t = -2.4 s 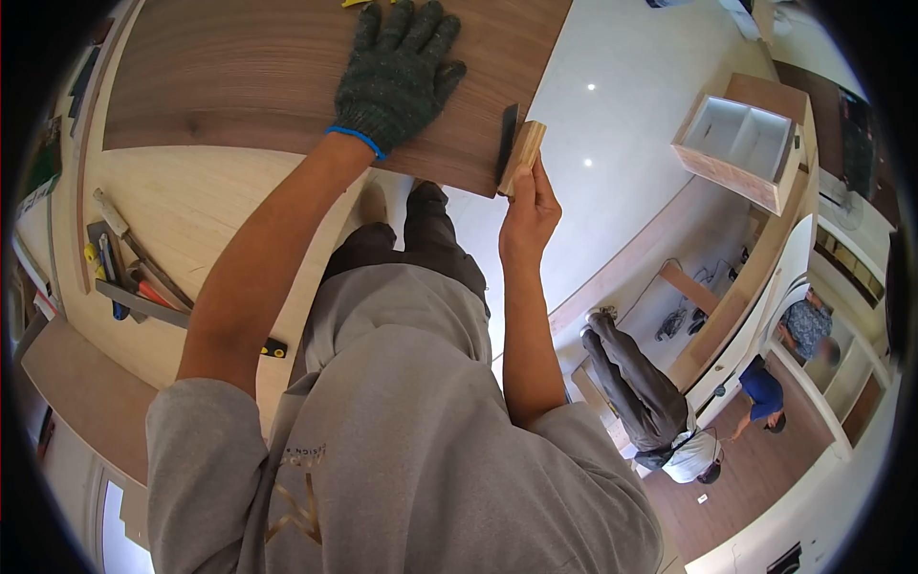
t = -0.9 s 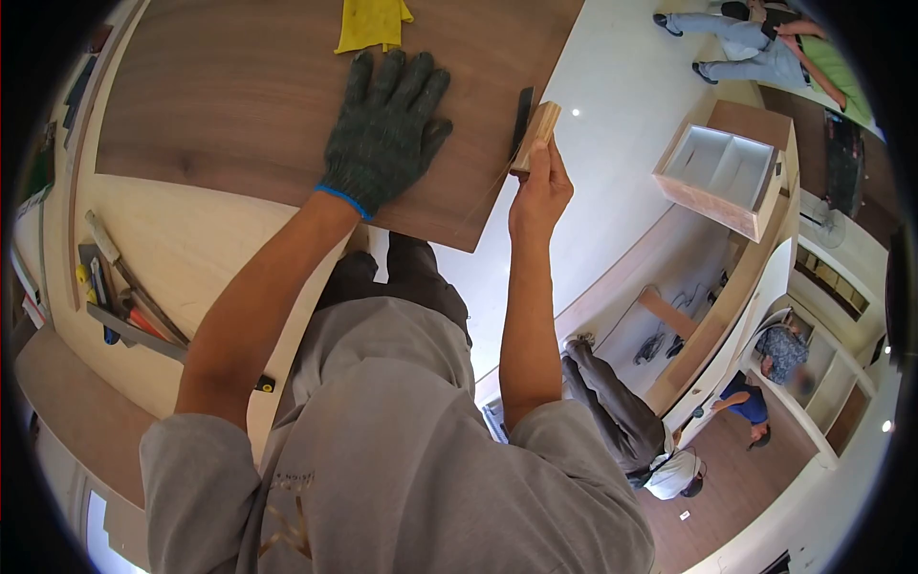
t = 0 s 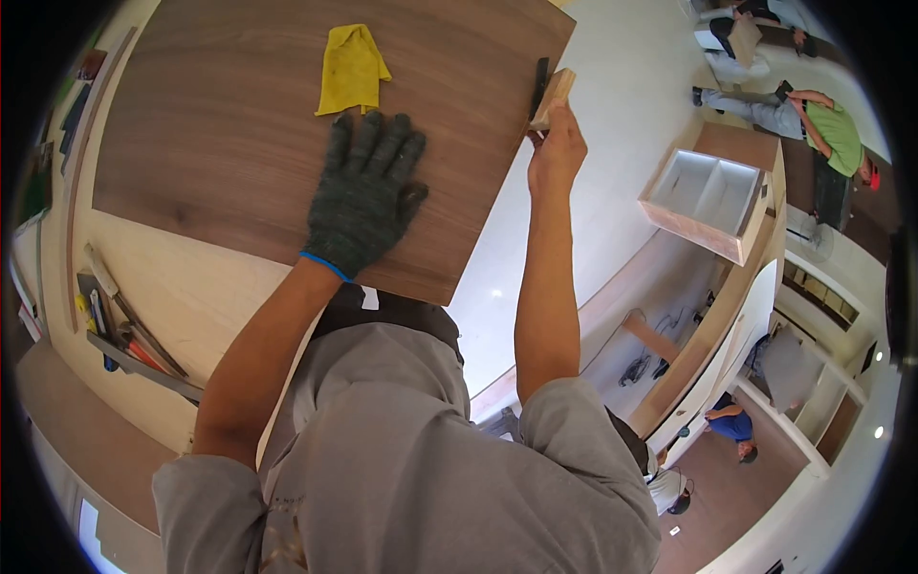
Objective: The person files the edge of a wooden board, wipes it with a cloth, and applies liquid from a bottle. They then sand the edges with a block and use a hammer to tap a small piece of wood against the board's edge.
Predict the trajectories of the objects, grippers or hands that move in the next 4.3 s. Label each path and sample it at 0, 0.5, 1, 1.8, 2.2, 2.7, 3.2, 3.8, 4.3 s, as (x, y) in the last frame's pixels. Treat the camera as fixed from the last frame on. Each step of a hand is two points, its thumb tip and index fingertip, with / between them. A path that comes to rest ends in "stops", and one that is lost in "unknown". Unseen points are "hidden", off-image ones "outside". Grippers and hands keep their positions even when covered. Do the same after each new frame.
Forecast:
small wooden hand plane: (551, 99) (498, 216) (504, 206) (609, 296) (474, 263) (503, 201) (529, 152) (547, 102) (513, 163)
left hand: (416, 185)/(418, 132) (488, 79)/(493, 42) (492, 76)/(496, 41) (523, 343)/(537, 311) (493, 85)/(498, 51) (497, 80)/(493, 42) (495, 79)/(497, 44) (489, 80)/(489, 45) (505, 53)/(510, 25)
right hand: (559, 102)/(554, 93) (497, 229)/(510, 207) (502, 214)/(516, 198) (616, 311)/(611, 293) (469, 278)/(485, 250) (500, 209)/(505, 194) (530, 156)/(530, 147) (551, 103)/(545, 97) (510, 173)/(519, 158)

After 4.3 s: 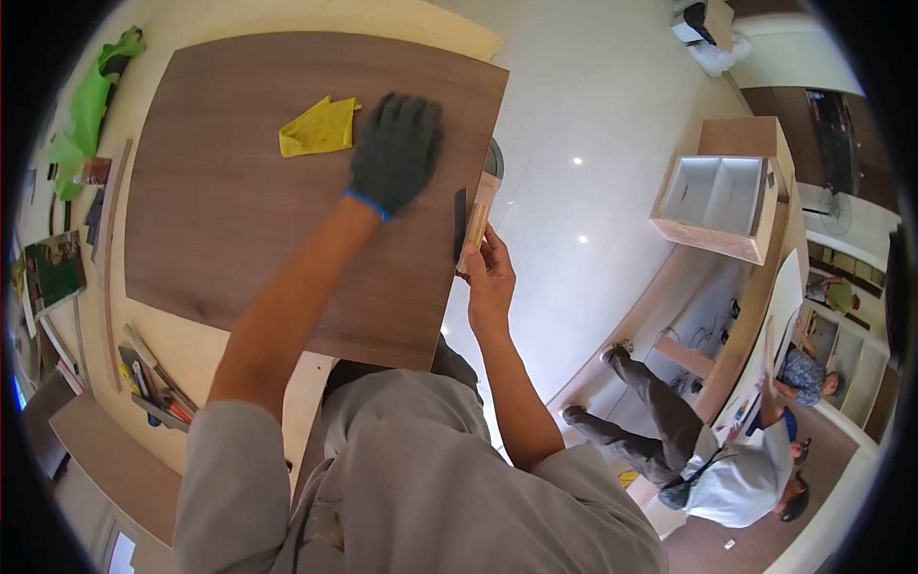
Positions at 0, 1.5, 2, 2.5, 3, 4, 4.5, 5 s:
small wooden hand plane: (473, 234) (482, 287) (529, 206) (541, 156) (541, 144) (517, 201) (487, 262) (455, 336)
left hand: (440, 132)/(438, 102) (497, 94)/(486, 81) (519, 88)/(507, 73) (507, 92)/(498, 76) (499, 93)/(490, 74) (507, 97)/(501, 76) (505, 97)/(501, 78) (497, 116)/(493, 86)
right hand: (468, 246)/(481, 226) (474, 293)/(490, 273) (530, 210)/(534, 199) (543, 155)/(542, 151) (541, 140)/(540, 139) (518, 200)/(521, 191) (480, 272)/(497, 251) (447, 352)/(465, 322)

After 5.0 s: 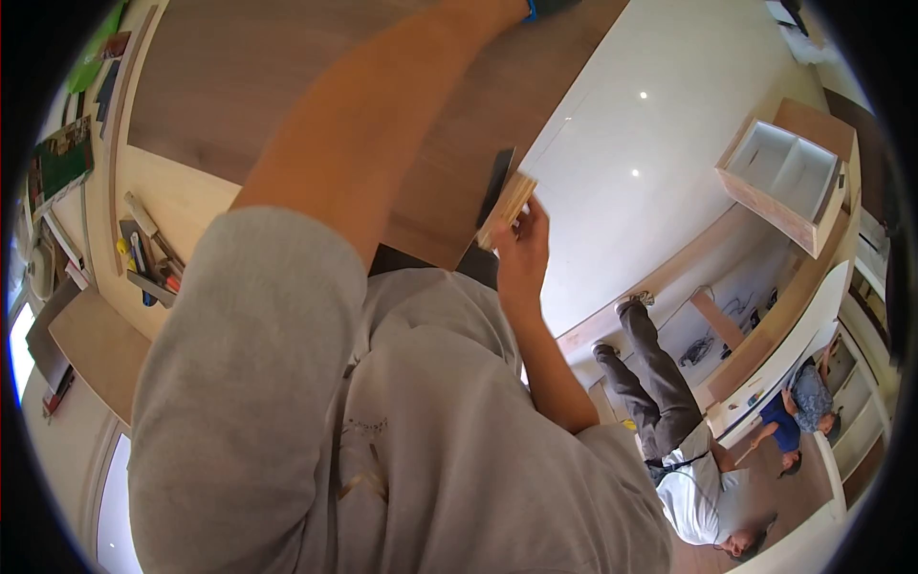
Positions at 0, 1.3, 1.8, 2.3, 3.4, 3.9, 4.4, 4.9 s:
small wooden hand plane: (506, 207) (508, 204) (592, 72) (585, 121) (230, 129) stops
large flat file with black and yellow handle: (158, 291) (158, 291) (158, 291) (158, 291) (158, 291) (197, 311) (188, 334) (752, 17)
left hand: outside (551, 29)/outside (547, 28)/outside (508, 111)/(516, 67) (389, 273)/(388, 249) (240, 328)/(227, 331) (213, 353)/(213, 344) outside
right hand: (495, 217)/(522, 189) (498, 215)/(517, 192) (593, 65)/(600, 63) (583, 137)/(598, 116) (348, 89)/(344, 59) (306, 336)/(305, 322) (272, 387)/(244, 342) (709, 99)/(698, 75)

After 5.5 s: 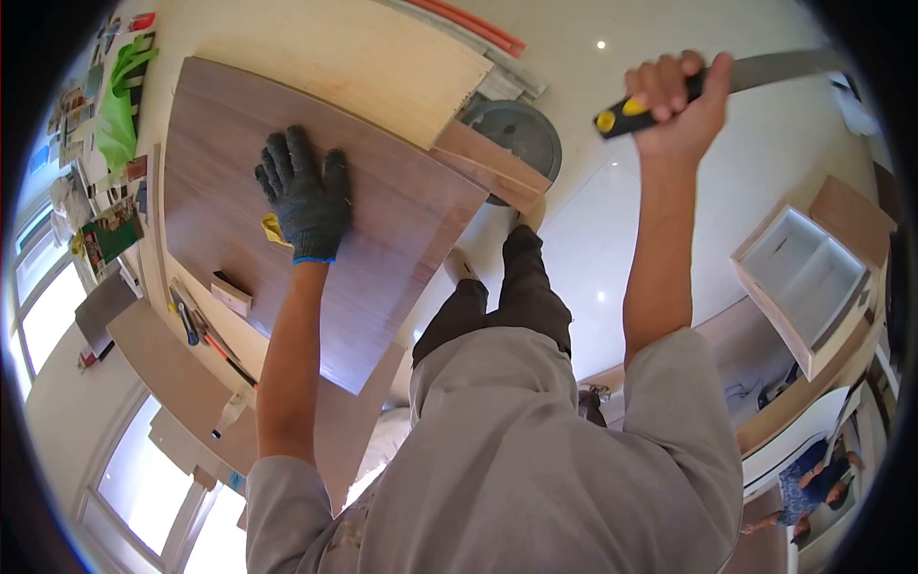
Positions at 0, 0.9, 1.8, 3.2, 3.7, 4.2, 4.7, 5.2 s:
small wooden hand plane: (231, 294) (231, 294) (231, 294) (231, 294) (213, 339) (230, 356) stops
large flat file with black and yellow handle: (732, 77) (599, 89) (307, 117) (232, 250) stops
claw hammer with orange and black handle: (219, 349) (219, 349) (219, 349) (278, 310) (427, 355) (443, 372) (486, 352) (594, 273)
yellow cloth: (273, 228) (273, 228) (273, 228) (273, 228) (273, 228) (273, 228) (273, 228) (463, 230)
left hand: (336, 154)/(291, 129) (330, 156)/(290, 132) (319, 166)/(272, 152) (244, 365)/(213, 352) (222, 343)/(200, 352) (238, 375)/(232, 376) (250, 332)/(237, 319) (417, 237)/(399, 232)
right hand: (725, 57)/(689, 74) (561, 84)/(550, 114) (336, 194)/(359, 186) (232, 357)/(237, 345) (375, 373)/(379, 357) (415, 365)/(420, 347) (407, 397)/(412, 376) (597, 321)/(583, 304)

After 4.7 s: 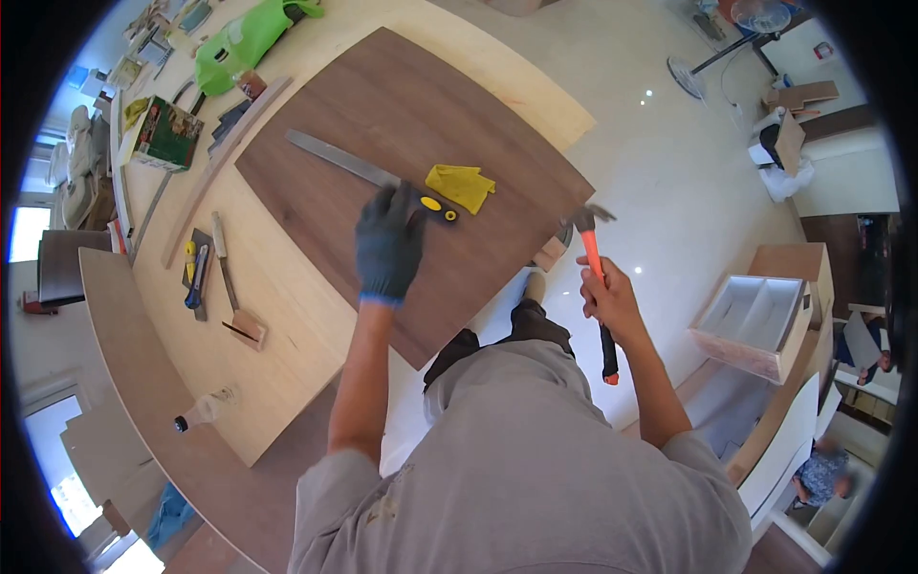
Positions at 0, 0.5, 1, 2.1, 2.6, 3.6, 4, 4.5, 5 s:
claw hammer with orange and black handle: (600, 284) (626, 278) (574, 256) (587, 249) (587, 242) (587, 239) (578, 249) (572, 231) (590, 254)
yellow cloth: (460, 185) (597, 185) (593, 188) (580, 194) (580, 195) (580, 194) (578, 196) (577, 197) (589, 211)
left hand: (415, 210)/(406, 193) (582, 176)/(568, 174) (585, 183)/(581, 162) (568, 210)/(574, 165) (566, 208)/(569, 163) (565, 206)/(569, 163) (565, 208)/(569, 164) (564, 209)/(567, 165) (577, 217)/(589, 185)
right hand: (584, 272)/(578, 265) (660, 259)/(645, 259) (634, 216)/(620, 220) (640, 203)/(625, 215) (638, 201)/(626, 216) (635, 200)/(624, 215) (632, 215)/(625, 230) (622, 194)/(613, 208) (638, 229)/(625, 240)

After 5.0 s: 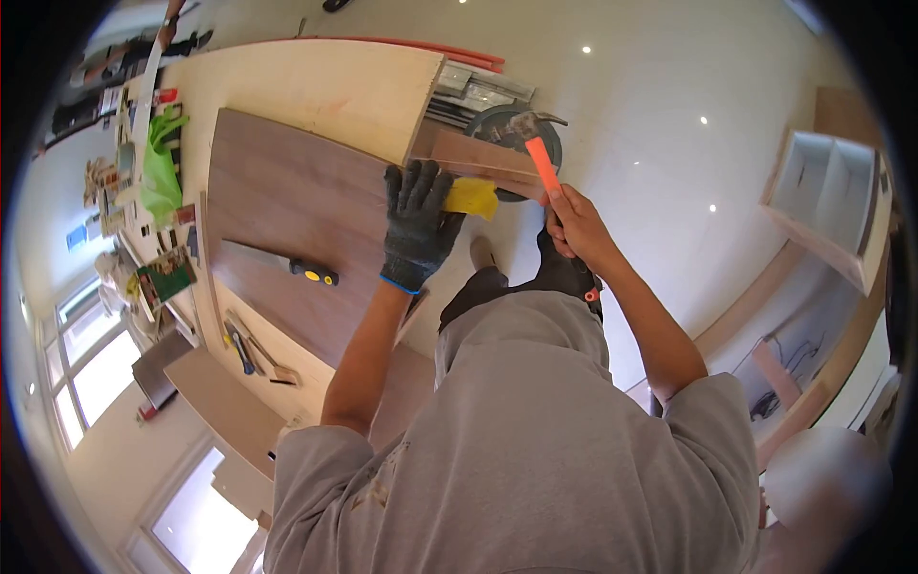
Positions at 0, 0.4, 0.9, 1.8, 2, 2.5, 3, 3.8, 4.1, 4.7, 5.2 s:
claw hammer with orange and black handle: (555, 194) (505, 279) (465, 283) (460, 276) (473, 277) (532, 197) (582, 124) (518, 183) (517, 177) (513, 189) (521, 189)
yellow cloth: (469, 197) (461, 204) (459, 201) (451, 195) (444, 193) (449, 189) (389, 171) (392, 171) (415, 181) (404, 185) (409, 187)
left hand: (458, 212)/(445, 170) (445, 229)/(444, 188) (434, 224)/(440, 189) (432, 218)/(436, 183) (430, 219)/(427, 180) (434, 182)/(418, 159) (364, 195)/(357, 192) (458, 197)/(425, 171) (432, 213)/(400, 177) (426, 211)/(408, 182) (424, 212)/(405, 183)
right hand: (554, 187)/(543, 207) (507, 279)/(487, 281) (470, 279)/(449, 278) (463, 270)/(444, 270) (474, 270)/(461, 277) (530, 192)/(523, 211) (576, 114)/(575, 138) (517, 179)/(522, 205) (514, 175)/(521, 200) (511, 184)/(517, 206) (518, 185)/(526, 210)

